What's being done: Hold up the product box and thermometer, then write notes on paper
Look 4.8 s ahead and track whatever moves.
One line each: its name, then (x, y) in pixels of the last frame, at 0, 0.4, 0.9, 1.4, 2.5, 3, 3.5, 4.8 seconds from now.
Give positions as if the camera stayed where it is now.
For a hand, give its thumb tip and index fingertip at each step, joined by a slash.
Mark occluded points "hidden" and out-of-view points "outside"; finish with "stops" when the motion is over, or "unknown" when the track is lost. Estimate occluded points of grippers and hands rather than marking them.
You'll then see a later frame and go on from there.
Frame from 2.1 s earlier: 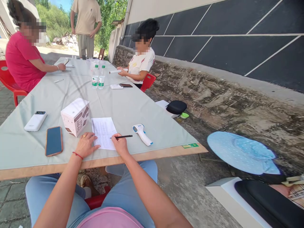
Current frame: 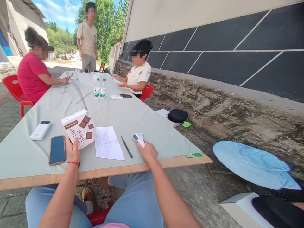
white and brown product box: (79, 130) (92, 134) (92, 134) (92, 135) (92, 134) (93, 135) (76, 126) (79, 124)
white infrared thermometer: (140, 140) (119, 139) (104, 137) (102, 138) (102, 138) (117, 140) (122, 141) (140, 141)
left hand: (76, 139)/(73, 133) (85, 138)/(84, 134) (89, 139)/(86, 134) (90, 141)/(86, 135) (90, 140)/(86, 135) (90, 141)/(85, 135) (81, 139)/(68, 134) (101, 157)/(100, 147)
right hand: (138, 143)/(141, 144) (118, 143)/(116, 144) (101, 139)/(102, 146) (99, 139)/(100, 145) (99, 140)/(100, 147) (113, 146)/(113, 148) (117, 147)/(116, 148) (135, 146)/(136, 144)

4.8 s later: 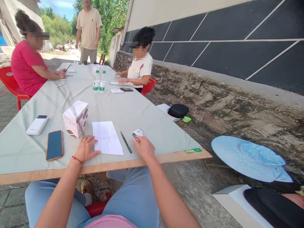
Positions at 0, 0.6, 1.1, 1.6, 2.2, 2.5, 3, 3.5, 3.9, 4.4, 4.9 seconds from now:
white infrared thermometer: (139, 136) (143, 140) stops
black pen: (126, 142) (125, 136) (112, 144) (105, 147) (124, 140) stops
left hand: (99, 152)/(98, 142) (99, 151)/(98, 142) (96, 143)/(93, 130) (97, 144)/(98, 144) (103, 152)/(106, 148) stops
right hand: (133, 141)/(134, 138) (119, 136)/(121, 139) (109, 145)/(109, 149) (99, 150)/(96, 144) (114, 142)/(114, 143) stops

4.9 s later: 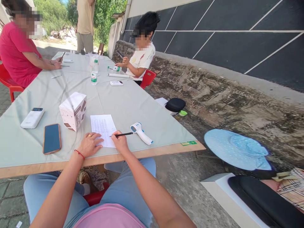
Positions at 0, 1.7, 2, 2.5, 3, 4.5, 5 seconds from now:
white and brown product box: (73, 111) hidden (90, 122) (89, 122) (90, 122) (66, 113) (69, 111)
white infrared thermometer: (142, 133) (137, 129) (130, 126) (100, 141) (98, 143) (119, 139) (123, 137)
black pen: (122, 134) (114, 134) stops
right hand: (113, 136)/(113, 137) (133, 132)/(139, 130) (126, 127)/(125, 130) (95, 144)/(97, 147) (94, 145)/(94, 145) (114, 140)/(114, 143) (118, 139)/(117, 142)

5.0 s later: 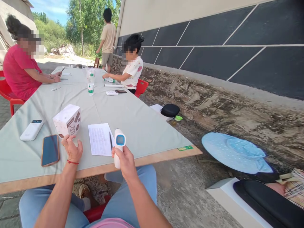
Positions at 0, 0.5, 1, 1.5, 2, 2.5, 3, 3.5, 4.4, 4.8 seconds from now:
white infrared thermometer: (119, 146) (128, 135) (134, 138) stops
black pen: (111, 141) (111, 141) (111, 141) (114, 142) (120, 145) stops
left hand: (78, 140)/(74, 136) (95, 151)/(93, 142) (96, 152)/(94, 143) (96, 153)/(94, 144) (96, 153)/(94, 145) (100, 155)/(101, 149) stops
right hand: (115, 148)/(114, 151) (128, 140)/(131, 134) (118, 140)/(119, 139) (115, 141)/(110, 136) (116, 141)/(113, 140) (110, 146)/(110, 147) stops

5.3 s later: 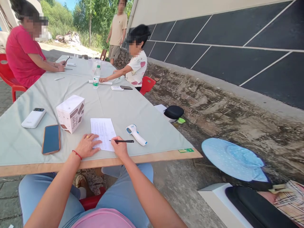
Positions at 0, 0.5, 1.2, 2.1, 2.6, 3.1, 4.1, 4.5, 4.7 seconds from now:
white and brown product box: (71, 113) (71, 113) (71, 114) (86, 126) (89, 127) (86, 127) (81, 122) (75, 117) (70, 115)
white infrared thermometer: (136, 134) (136, 134) (131, 130) (91, 134) (90, 138) (96, 137) (110, 133) (120, 139) (121, 141)
left hand: (99, 149)/(102, 143) (99, 147)/(100, 142) (75, 128)/(61, 122) (83, 133)/(78, 128) (85, 137)/(79, 131) (84, 135)/(79, 129) (79, 128)/(71, 124) unknown
right hand: (112, 141)/(112, 142) (113, 140)/(113, 141) (129, 134)/(133, 129) (89, 133)/(92, 138) (88, 136)/(91, 136) unknown

